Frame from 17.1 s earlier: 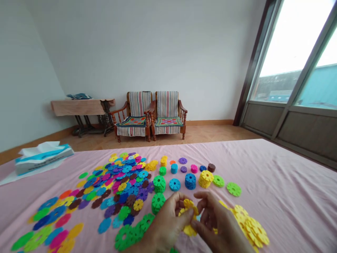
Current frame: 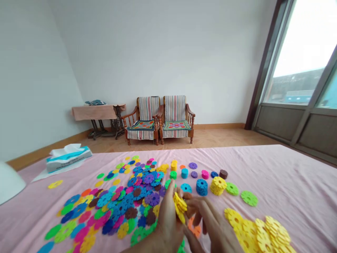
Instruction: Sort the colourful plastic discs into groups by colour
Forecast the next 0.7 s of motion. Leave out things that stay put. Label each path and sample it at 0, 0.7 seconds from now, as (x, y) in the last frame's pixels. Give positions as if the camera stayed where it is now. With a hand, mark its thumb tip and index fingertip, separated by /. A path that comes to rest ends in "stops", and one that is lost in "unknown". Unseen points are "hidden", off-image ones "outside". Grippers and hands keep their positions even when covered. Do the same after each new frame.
bunch of yellow plastic discs: (180, 207) (236, 201)
left hand: (173, 180)/(177, 194) (171, 195)/(176, 193)
right hand: (189, 224)/(187, 208) (233, 206)/(227, 197)

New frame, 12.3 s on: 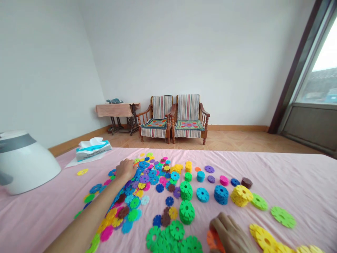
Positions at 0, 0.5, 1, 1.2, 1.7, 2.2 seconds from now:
small orange plastic disc: hidden (135, 163) (146, 165) (158, 177) (210, 220) (234, 212)
left hand: (136, 165)/(135, 165) (137, 164)/(135, 166) (151, 164)/(148, 166) (160, 177)/(158, 178) (210, 221)/(207, 219) outside/(220, 252)

